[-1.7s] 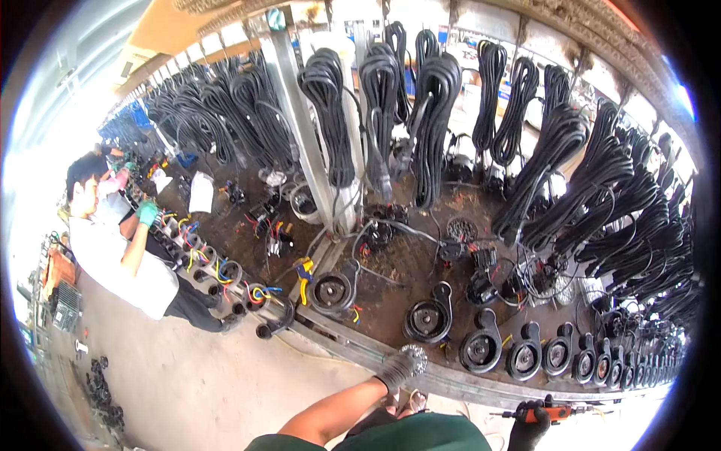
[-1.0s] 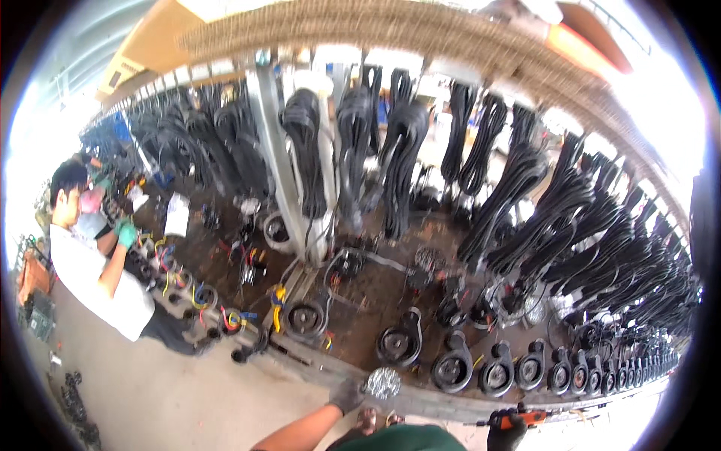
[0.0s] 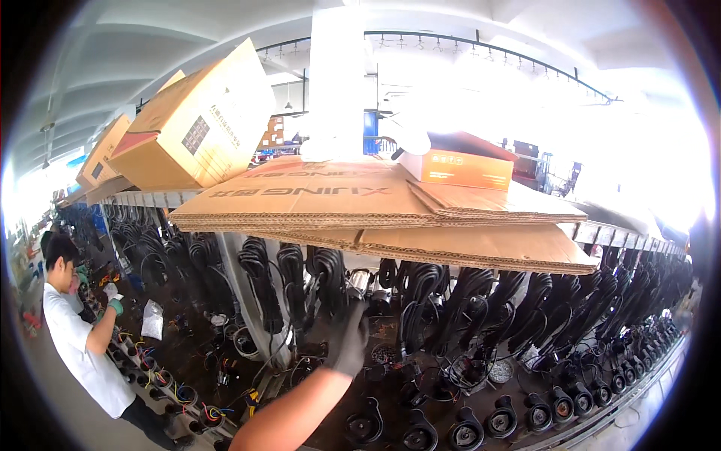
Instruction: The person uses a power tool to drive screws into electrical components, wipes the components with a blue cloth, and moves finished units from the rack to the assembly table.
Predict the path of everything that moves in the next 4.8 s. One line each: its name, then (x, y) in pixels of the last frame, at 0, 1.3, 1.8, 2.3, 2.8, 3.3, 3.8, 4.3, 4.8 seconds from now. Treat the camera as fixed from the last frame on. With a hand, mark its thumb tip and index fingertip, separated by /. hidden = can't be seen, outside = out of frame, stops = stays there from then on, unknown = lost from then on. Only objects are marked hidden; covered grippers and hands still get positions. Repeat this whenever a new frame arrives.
orange pneumatic screwdriver: hidden outside (540, 424) (540, 420) (533, 426) (544, 421) (541, 418) (525, 419) (514, 426)
left hand: (359, 303)/(366, 316) outside outside outside outside (458, 436)/(465, 435) (457, 441)/(456, 435) stops
right hand: outside outside/(508, 443) (534, 429)/(532, 416) (534, 425)/(531, 411) (527, 430)/(527, 417) (541, 420)/(537, 415) (533, 422)/(533, 408) (512, 426)/(514, 409) (490, 434)/(496, 423)

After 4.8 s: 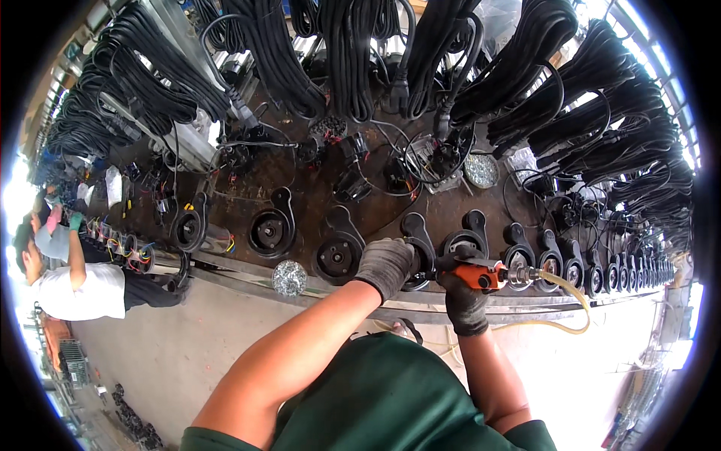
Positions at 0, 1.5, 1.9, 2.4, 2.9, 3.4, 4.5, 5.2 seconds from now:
orange pneumatic screwdriver: (479, 275) (465, 275) (444, 277) (450, 272) (451, 273) (489, 282) (508, 276) (498, 278)
left hand: (404, 269)/(401, 257) (405, 267)/(401, 257) (405, 262)/(403, 259) (408, 262)/(408, 260) (410, 264)/(409, 260) (405, 266)/(402, 256) (410, 298)/(417, 293) (407, 298)/(411, 291)
right hand: (442, 276)/(454, 259) (431, 276)/(443, 255) (410, 283)/(415, 261) (417, 274)/(427, 256) (420, 273)/(430, 254) (460, 282)/(475, 252) (492, 285)/(492, 249) (485, 283)/(488, 251)

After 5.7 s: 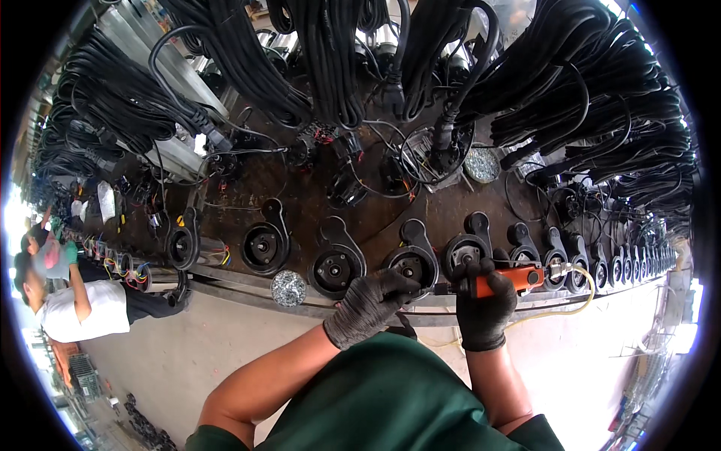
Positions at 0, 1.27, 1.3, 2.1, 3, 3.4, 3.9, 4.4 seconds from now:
orange pneumatic screwdriver: (506, 282) (468, 249) (465, 248) (452, 253) (499, 264) (502, 297) (493, 301) (488, 292)
left hand: (412, 295)/(416, 285) (402, 259)/(395, 250) (402, 259)/(395, 250) (404, 257)/(392, 253) (386, 229)/(393, 221) (378, 288)/(389, 273) (388, 301)/(402, 288) (390, 290)/(403, 253)
right hand: (495, 280)/(497, 252) (431, 253)/(443, 227) (428, 255)/(439, 228) (417, 261)/(426, 237) (457, 261)/(469, 229) (485, 303)/(492, 258) (475, 306)/(481, 267) (475, 287)/(484, 257)

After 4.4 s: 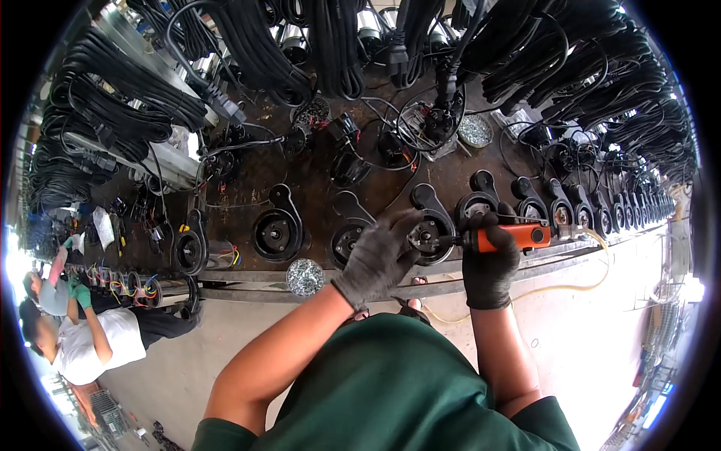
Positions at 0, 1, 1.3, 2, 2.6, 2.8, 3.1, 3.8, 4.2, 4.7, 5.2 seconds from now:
orange pneumatic screwdriver: (510, 237) (446, 223) (446, 221) (498, 244) (484, 245) (470, 247) (474, 240) (489, 222) (493, 216) (484, 206) (471, 204)
right hand: (498, 233)/(499, 205) (410, 232)/(416, 208) (412, 232)/(416, 212) (466, 243)/(481, 218) (451, 251)/(457, 228) (439, 252)/(441, 236) (441, 245)/(447, 226) (454, 221)/(463, 198) (458, 214)/(468, 191) (450, 215)/(455, 190) (439, 217)/(445, 191)

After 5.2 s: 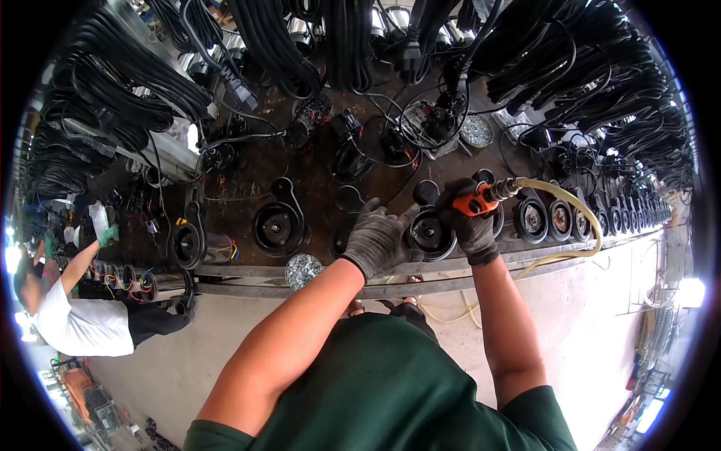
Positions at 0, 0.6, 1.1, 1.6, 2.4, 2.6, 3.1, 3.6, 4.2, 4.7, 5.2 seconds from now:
orange pneumatic screwdriver: (474, 202) (555, 256) (562, 279) (571, 276) (565, 264) (561, 264) (560, 259) (568, 250) (580, 242) (584, 242) (576, 234)
small round dish of screws: (303, 272) (303, 272) (299, 271) (322, 275) (408, 277) (410, 274) (413, 275) (427, 277) (435, 275) stops
left hand: (419, 256)/(414, 204) (410, 267)/(410, 237) (316, 283)/(294, 256) (334, 287)/(323, 264) (410, 295)/(406, 285) (415, 282)/(414, 267) (417, 271)/(417, 270) (421, 273)/(427, 266) (496, 262)/(496, 261) (507, 259)/(508, 256) (505, 247)/(501, 239)
right hand: (442, 214)/(449, 188) (522, 251)/(540, 220) (559, 281)/(558, 254) (567, 279)/(565, 254) (558, 270)/(554, 250) (552, 272)/(546, 252) (553, 263)/(545, 244) (565, 255)/(558, 232) (575, 249)/(571, 217) (580, 247)/(580, 215) (574, 230)/(567, 222)

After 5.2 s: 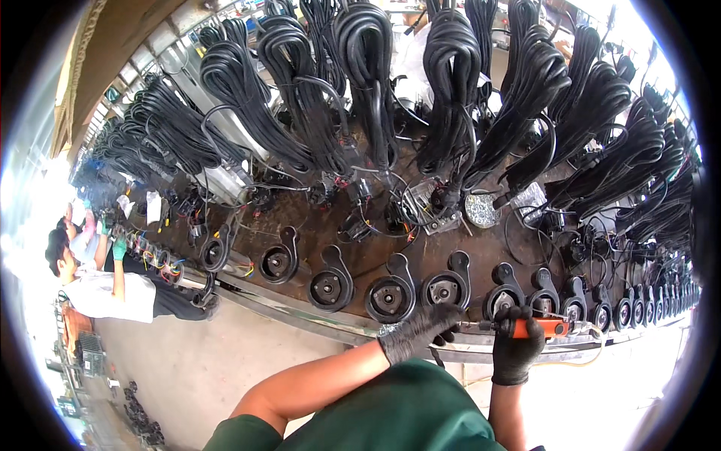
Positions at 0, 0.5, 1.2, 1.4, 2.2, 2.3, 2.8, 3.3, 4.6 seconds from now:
orange pneumatic screwdriver: (534, 327) (539, 329) (531, 323) (526, 320) (482, 316) (466, 318) (479, 309) (473, 308) (509, 322)
left hand: (453, 326)/(456, 318) (441, 294)/(442, 284) (436, 300)/(439, 286) (436, 292)/(437, 288) (434, 298)/(439, 291) (434, 297)/(438, 291) (442, 294)/(443, 289) (441, 294)/(451, 287) (422, 300)/(427, 291)
right hand: (532, 322)/(527, 313) (530, 327)/(539, 302) (514, 323)/(525, 298) (507, 321)/(519, 298) (453, 308)/(462, 293) (441, 314)/(448, 298) (450, 303)/(460, 289) (441, 307)/(453, 289) (499, 322)/(501, 302)

